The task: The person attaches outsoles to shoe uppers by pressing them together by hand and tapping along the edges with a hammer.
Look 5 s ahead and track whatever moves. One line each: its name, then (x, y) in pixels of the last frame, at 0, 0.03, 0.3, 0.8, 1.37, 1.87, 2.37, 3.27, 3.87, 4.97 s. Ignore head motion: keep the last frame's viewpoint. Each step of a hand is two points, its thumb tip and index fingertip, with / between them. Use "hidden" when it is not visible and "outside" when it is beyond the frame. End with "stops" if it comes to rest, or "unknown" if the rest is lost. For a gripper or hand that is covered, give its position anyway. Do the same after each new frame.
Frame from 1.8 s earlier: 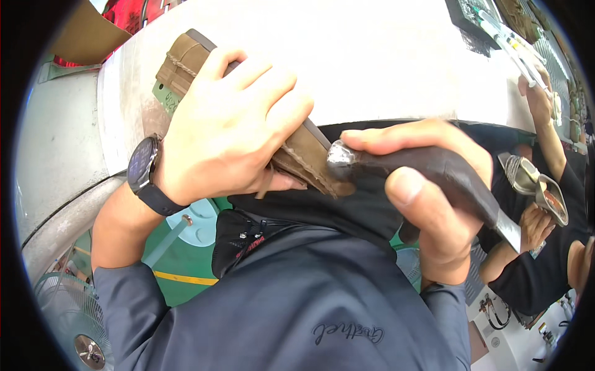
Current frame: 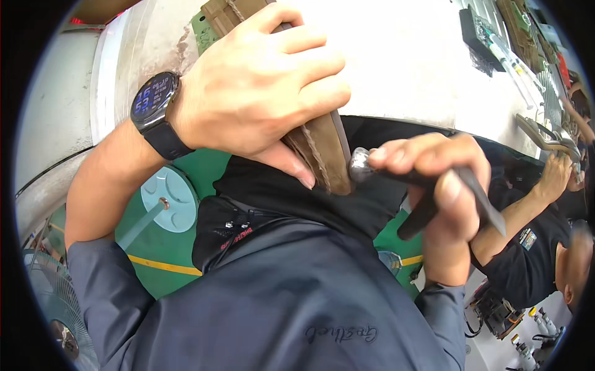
brown suede shoe with sole: (284, 97) (286, 96) (289, 91) (278, 79) (286, 69) (267, 53) (252, 36) (266, 34) (319, 45) outside
cobbler's hammer: (437, 181) (434, 177) (444, 187) (451, 188) (444, 107) outside outside outside (416, 5) (361, 8)
left hand: (309, 178)/(340, 85) (309, 179)/(341, 85) (308, 179)/(337, 90) (310, 170)/(332, 97) (281, 80)/(305, 8) (303, 150)/outside (309, 102)/outside (319, 100)/outside (242, 43)/outside outside
right hand: (439, 188)/(425, 164) (448, 168)/(430, 149) (449, 201)/(430, 171) (421, 204)/(413, 152) (456, 85)/(426, 77) outside unknown

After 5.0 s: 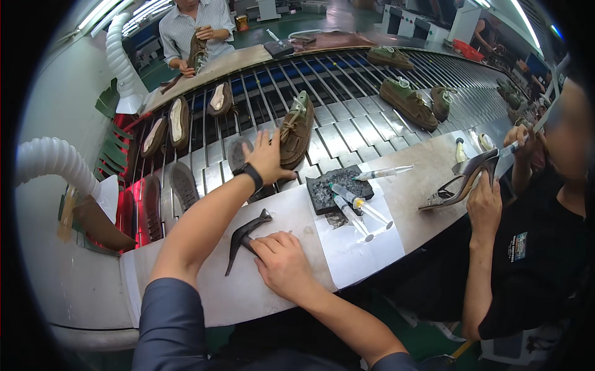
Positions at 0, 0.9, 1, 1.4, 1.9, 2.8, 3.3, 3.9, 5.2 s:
cobbler's hammer: (244, 237) (186, 329) stops
dark rubber outsole: (240, 158) (249, 204) (248, 206) (233, 218) (274, 208) (263, 261) (259, 258) (222, 309) (213, 310)
brown suede shoe upper on last: (219, 98) (219, 98) (219, 98) (218, 109) (138, 287) (146, 327) (142, 295) (136, 325) (130, 324)
left hand: (292, 170)/(270, 126) (211, 117)/(219, 130) (212, 105)/(221, 116) (209, 113)/(216, 115) (147, 314)/(130, 303) (155, 330)/(145, 319) (96, 271)/(112, 249) (99, 309)/(126, 282) (147, 366)/(142, 303)
right hand: (257, 259)/(256, 242) (238, 195)/(235, 195) (233, 203)/(231, 202) (226, 213)/(235, 212) (261, 210)/(252, 207) (259, 246)/(230, 251) (250, 255)/(230, 250) (194, 359)/(187, 330) (186, 357)/(189, 332)

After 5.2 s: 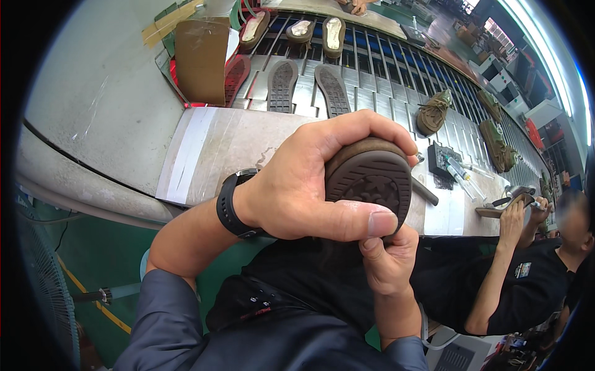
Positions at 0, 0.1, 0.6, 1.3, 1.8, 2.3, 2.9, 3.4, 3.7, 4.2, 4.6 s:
dark rubber outsole: (364, 199) (365, 198) (387, 185) (393, 179) (394, 177) (387, 184) (321, 232) (306, 222) (295, 225) (288, 218) (290, 206)
brown suede shoe upper on last: (358, 158) (358, 158) (352, 172) (350, 183) (353, 182) (349, 180) (330, 194) (320, 189) (314, 190) (306, 194) (316, 179)
left hand: (383, 229)/(402, 142) (393, 218)/(402, 142) (387, 83)/(420, 111) (409, 102)/(418, 103) (405, 108)/(417, 100) (395, 137)/(409, 109) (308, 212)/(325, 171) (306, 200)/(305, 161) (312, 217)/(291, 161) (311, 257)/(279, 171) (264, 188)/(253, 183)
right hand: (367, 236)/(355, 210) (367, 236)/(355, 211) (401, 199)/(376, 175) (408, 185)/(386, 161) (410, 185)/(389, 161) (396, 198)/(377, 173) (320, 250)/(329, 246) (312, 242)/(322, 238) (303, 247)/(313, 241) (291, 249)/(306, 248) (306, 217)/(326, 217)

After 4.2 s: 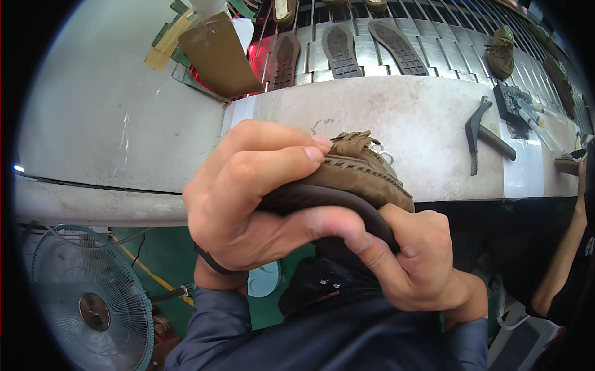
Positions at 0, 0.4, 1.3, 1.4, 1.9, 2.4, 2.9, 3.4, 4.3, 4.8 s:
dark rubber outsole: (335, 206) (346, 185) (465, 140) (444, 131) (426, 132) (424, 134) (420, 130) (419, 94) (411, 82) (392, 81)
brown suede shoe upper on last: (353, 173) (371, 149) (425, 93) (409, 75) (381, 95) (393, 96) (390, 95) (382, 91) (380, 94) (367, 96)
left hand: (361, 255)/(306, 155) (311, 170)/(299, 167) (451, 94)/(439, 8) (432, 106)/(420, 6) (428, 119)/(405, 30) (442, 131)/(420, 39) (445, 130)/(421, 42) outside/(412, 14) outside/(390, 11) outside/(369, 12)
right hand: (346, 238)/(365, 235) (367, 194)/(392, 192) (493, 145)/(519, 107) (458, 142)/(504, 107) (381, 159)/(446, 132) (380, 172)/(449, 118) (381, 170)/(441, 117) (408, 128)/(438, 50) (410, 110)/(402, 50) (392, 118)/(383, 67)

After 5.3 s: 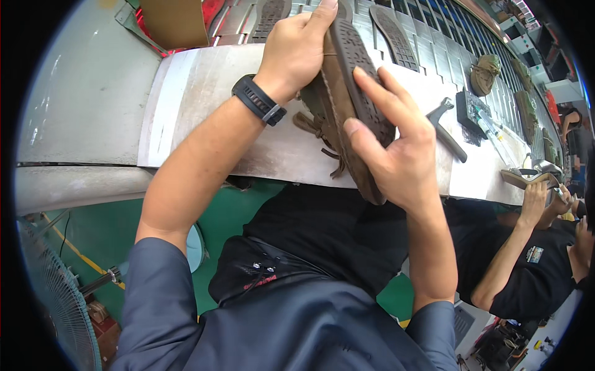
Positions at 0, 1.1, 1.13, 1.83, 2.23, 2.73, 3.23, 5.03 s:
dark rubber outsole: (361, 88) (373, 108) (374, 109) (378, 113) (376, 111) (371, 106) (381, 108) (269, 186)
brown suede shoe upper on last: (335, 102) (347, 116) (348, 116) (351, 119) (352, 119) (348, 114) (355, 111) (281, 145)
left hand: outside/(341, 27) (339, 19)/(333, 42) (340, 20)/(333, 42) (338, 25)/(330, 41) (347, 22)/(342, 41) (349, 25)/(340, 37) (366, 23)/(344, 19) (249, 188)/(225, 161)
right hand: (353, 129)/(359, 72) (382, 179)/(406, 114) (380, 179)/(404, 114) (387, 171)/(405, 113) (379, 152)/(386, 98) (372, 141)/(376, 93) (355, 83)/(367, 46) (317, 179)/(330, 149)

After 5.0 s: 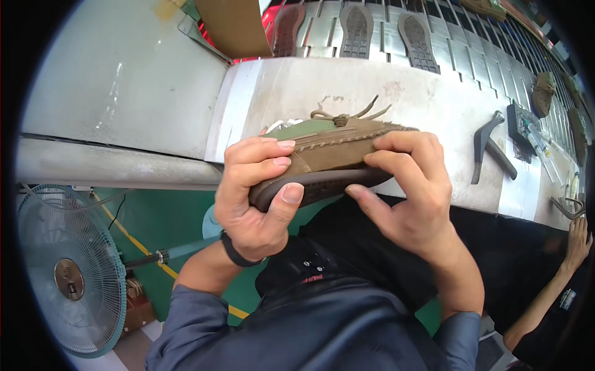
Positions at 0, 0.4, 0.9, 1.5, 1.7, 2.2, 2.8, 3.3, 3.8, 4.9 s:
dark rubber outsole: (321, 185) (350, 176) (360, 170) (385, 171) (411, 166) (413, 162) (411, 163) (407, 167) (405, 168) (397, 174)
brown suede shoe upper on last: (333, 150) (355, 148) (361, 144) (381, 143) (397, 143) (402, 139) (403, 141) (397, 145) (396, 146) (395, 150)
left hand: (302, 185)/(283, 160) (336, 175)/(330, 149) (340, 168)/(335, 148) (361, 178)/(380, 110) (387, 178)/(384, 110) (386, 177)/(392, 110) (386, 179)/(393, 109) (386, 175)/(392, 108) (386, 173)/(392, 107) (390, 181)/(394, 106)
right hand: (366, 184)/(377, 157) (385, 170)/(391, 154) (386, 166)/(395, 137) (426, 147)/(429, 104) (462, 92)/(437, 87) (455, 69)/(433, 94) (455, 80)/(431, 93) (434, 83)/(430, 91) (419, 97)/(431, 84) (400, 107)/(416, 85)

